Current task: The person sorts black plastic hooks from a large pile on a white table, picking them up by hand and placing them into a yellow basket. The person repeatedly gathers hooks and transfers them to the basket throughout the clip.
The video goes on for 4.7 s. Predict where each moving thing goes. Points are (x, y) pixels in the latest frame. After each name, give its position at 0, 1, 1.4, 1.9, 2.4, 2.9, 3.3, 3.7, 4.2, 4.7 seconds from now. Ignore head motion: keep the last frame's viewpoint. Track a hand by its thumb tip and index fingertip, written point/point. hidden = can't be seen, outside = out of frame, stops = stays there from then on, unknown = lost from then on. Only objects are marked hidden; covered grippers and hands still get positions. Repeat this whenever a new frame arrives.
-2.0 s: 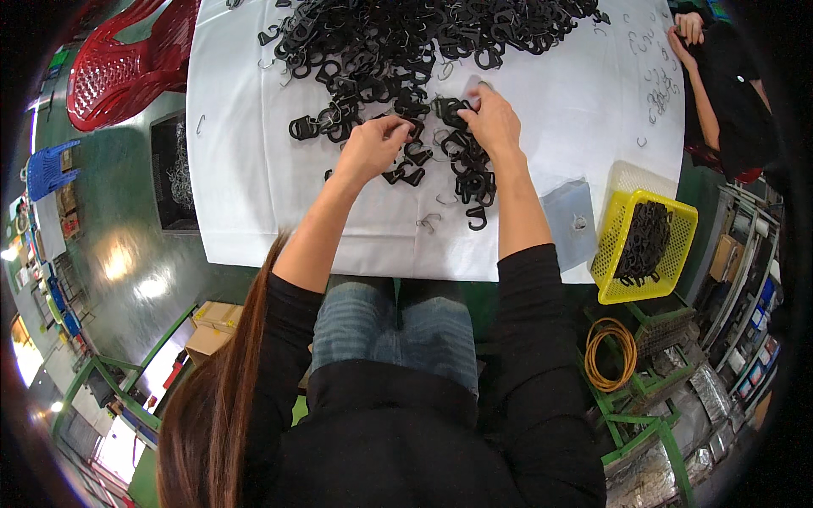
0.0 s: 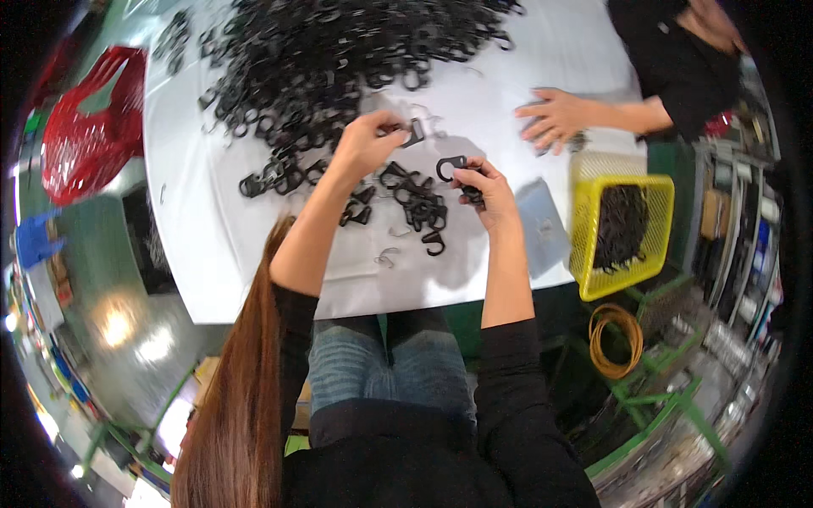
bunch of black plastic hooks: (417, 201) (419, 191) (387, 176) (365, 216) (331, 241) (343, 240) (321, 249) (284, 254) (286, 247) (278, 250)
black plastic hook: (434, 243) (434, 243) (434, 243) (434, 243) (434, 243) (434, 243) (345, 217) hidden hidden hidden
left hand: (406, 137)/(404, 126) (405, 182)/(424, 165) (395, 162)/(404, 153) (355, 181)/(385, 188) (315, 209)/(349, 208) (327, 209)/(363, 206) (307, 217)/(342, 214) (277, 226)/(300, 220) (282, 216)/(311, 205) (278, 220)/(299, 209)
right hand: (452, 176)/(456, 166) (426, 194)/(441, 177) (469, 191)/(473, 182) (431, 214)/(449, 197) (390, 176)/(401, 163) (409, 220)/(422, 204) (361, 229)/(370, 210) (364, 158)/(376, 151) (338, 166)/(360, 154) (367, 131)/(382, 129)

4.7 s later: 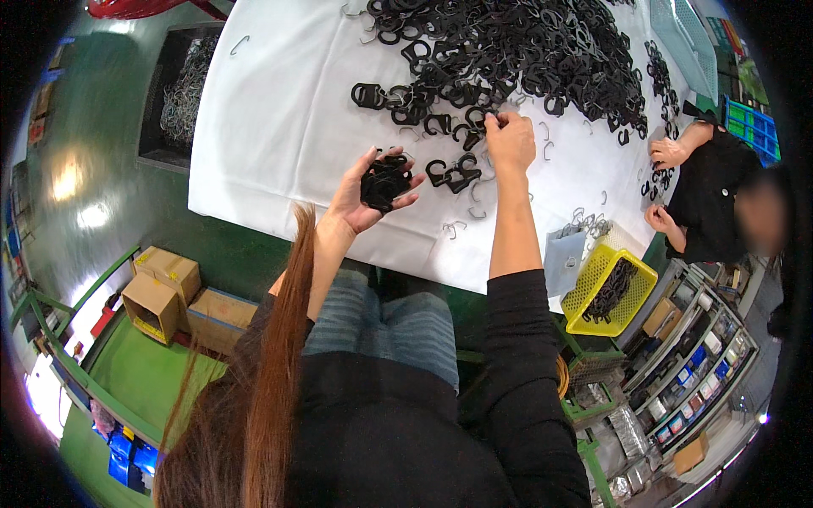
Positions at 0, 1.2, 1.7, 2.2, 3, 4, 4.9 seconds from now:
bunch of black plastic hooks: (385, 182) (371, 181) (346, 173) (338, 179) (327, 173) (328, 175) (623, 300)
black plastic hook: (368, 97) (368, 97) (368, 97) (372, 96) (371, 96) (406, 167) hidden
left hand: (371, 147)/(399, 150) (368, 141)/(398, 153) (335, 137)/(361, 143) (328, 143)/(354, 148) (313, 139)/(339, 142) (321, 143)/(345, 146) (579, 239)/(577, 219)
right hand: (487, 118)/(497, 123) (412, 135)/(422, 122) (488, 132)/(494, 130) (387, 120)/(396, 102) (374, 107)/(388, 87) (396, 174)/(414, 165) (600, 274)/(617, 270)

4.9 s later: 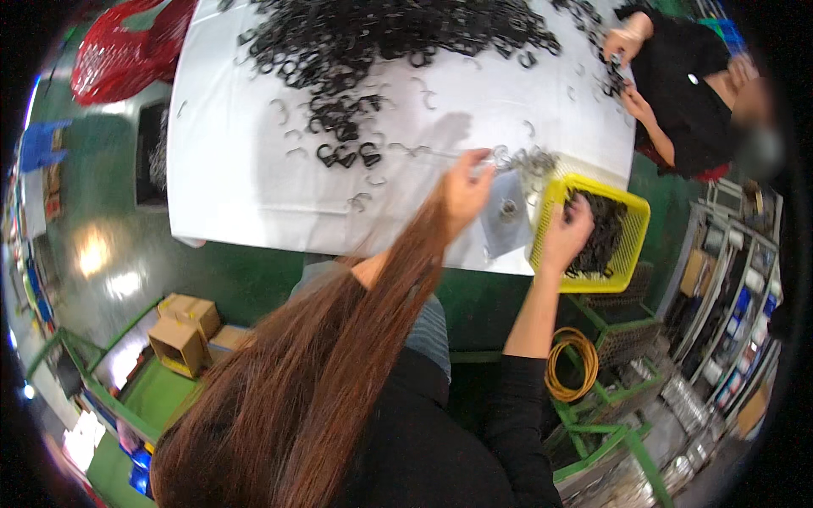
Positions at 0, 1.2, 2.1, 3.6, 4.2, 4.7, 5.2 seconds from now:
bunch of black plastic hooks: hidden (302, 129) (274, 157) (249, 136) (269, 133) (233, 171) (270, 167)
left hand: (489, 168)/(486, 151) (307, 124)/(311, 123) (265, 134)/(283, 143) (260, 127)/(261, 122) (277, 128)/(267, 123) (225, 158)/(237, 150) (257, 145)/(281, 142)
right hand: (551, 206)/(572, 198) (374, 131)/(389, 128) (310, 110)/(317, 99) (306, 86)/(310, 65) (312, 137)/(319, 113) (292, 147)/(294, 125) (266, 163)/(272, 150)

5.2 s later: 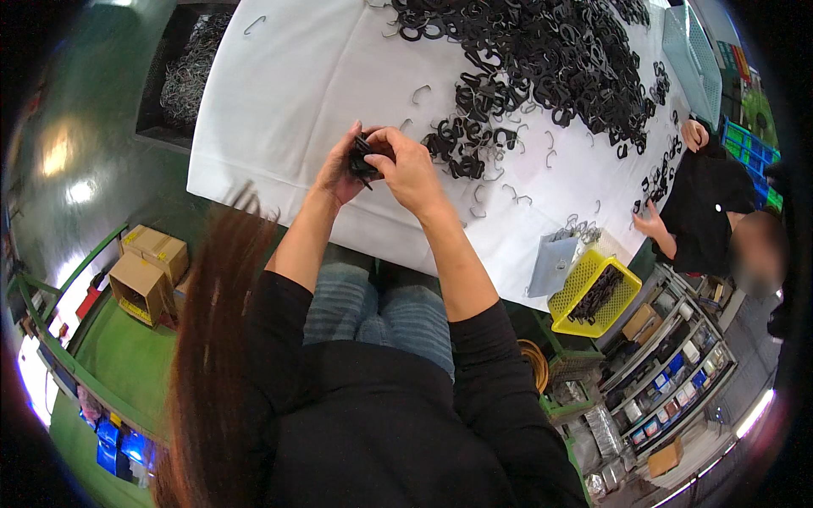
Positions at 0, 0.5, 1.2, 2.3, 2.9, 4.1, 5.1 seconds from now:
bunch of black plastic hooks: (365, 157) (355, 157) (359, 164) (360, 167) (403, 170) (598, 294) hidden
left hand: (351, 121)/(381, 128) (340, 124)/(358, 122) (348, 132)/(364, 132) (348, 133)/(367, 131) (398, 136)/(421, 137) (479, 203)/(483, 197) (445, 105)/(430, 92)
right hand: (367, 155)/(376, 140) (457, 139)/(465, 131) (462, 117)/(472, 114) (487, 130)/(488, 127) (449, 156)/(453, 153) (568, 244)/(572, 238) (523, 148)/(524, 147)

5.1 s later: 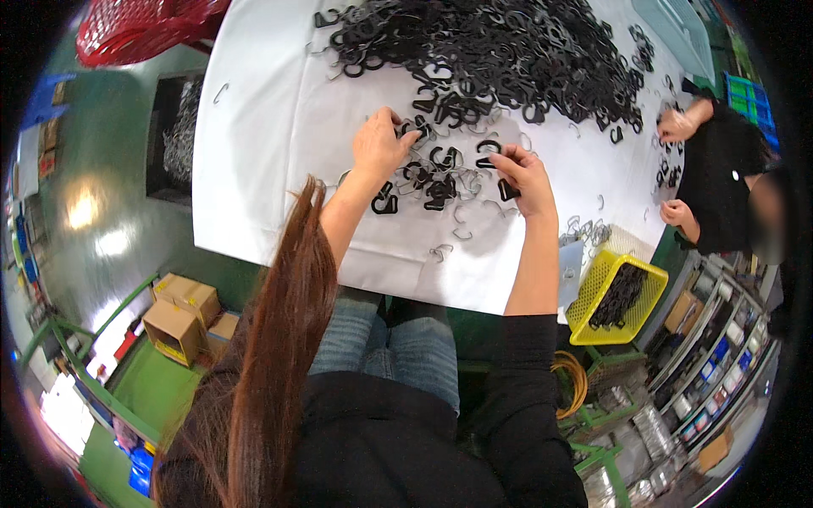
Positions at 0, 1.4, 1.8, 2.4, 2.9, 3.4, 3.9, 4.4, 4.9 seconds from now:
bunch of black plastic hooks: (406, 128) (387, 142) (368, 130) (415, 186) (352, 201) (342, 203) (327, 213) (372, 227) (383, 232)
left hand: (410, 131)/(394, 121) (397, 146)/(385, 129) (378, 124)/(381, 123) (429, 199)/(416, 180) (346, 183)/(363, 173) (319, 181)/(339, 176) (297, 190)/(326, 181) (343, 199)/(377, 195) (357, 203)/(391, 200)
right hand: (495, 157)/(497, 156) (447, 180)/(455, 175) (483, 197)/(501, 195) (436, 185)/(444, 174) (422, 181)/(428, 174) (366, 161)/(376, 151) (421, 151)/(423, 149) (454, 167)/(452, 160) (429, 210)/(431, 202)

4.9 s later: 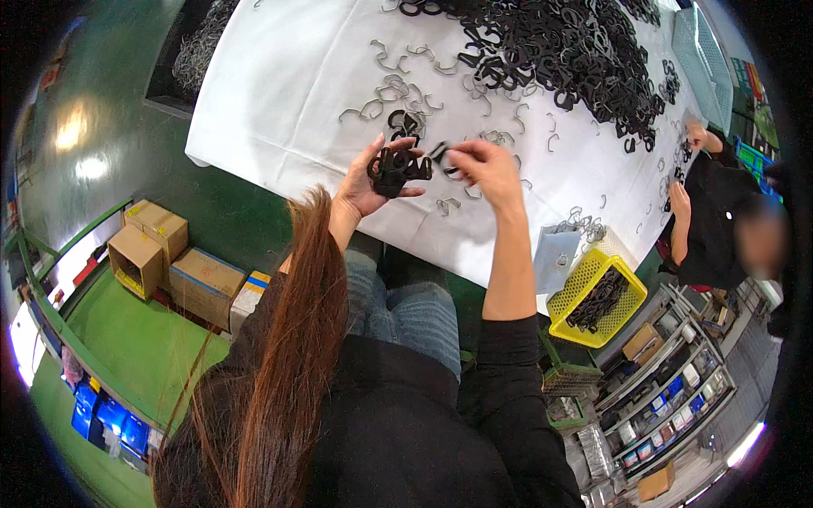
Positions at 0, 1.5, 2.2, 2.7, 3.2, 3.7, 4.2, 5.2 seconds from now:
bunch of black plastic hooks: (396, 170) (394, 140) (354, 106) (347, 107) (358, 110) stops
left hand: (378, 135)/(412, 141) (367, 106)/(399, 106) (334, 77)/(354, 81) (329, 77)/(347, 79) (341, 79)/(358, 83) stops
right hand: (450, 158)/(451, 153) (438, 138)/(440, 129) (481, 107)/(485, 97) (514, 114)/(509, 111) (530, 121)/(521, 122) (525, 145)/(526, 137) (501, 113)/(508, 123) (501, 71)/(506, 83)

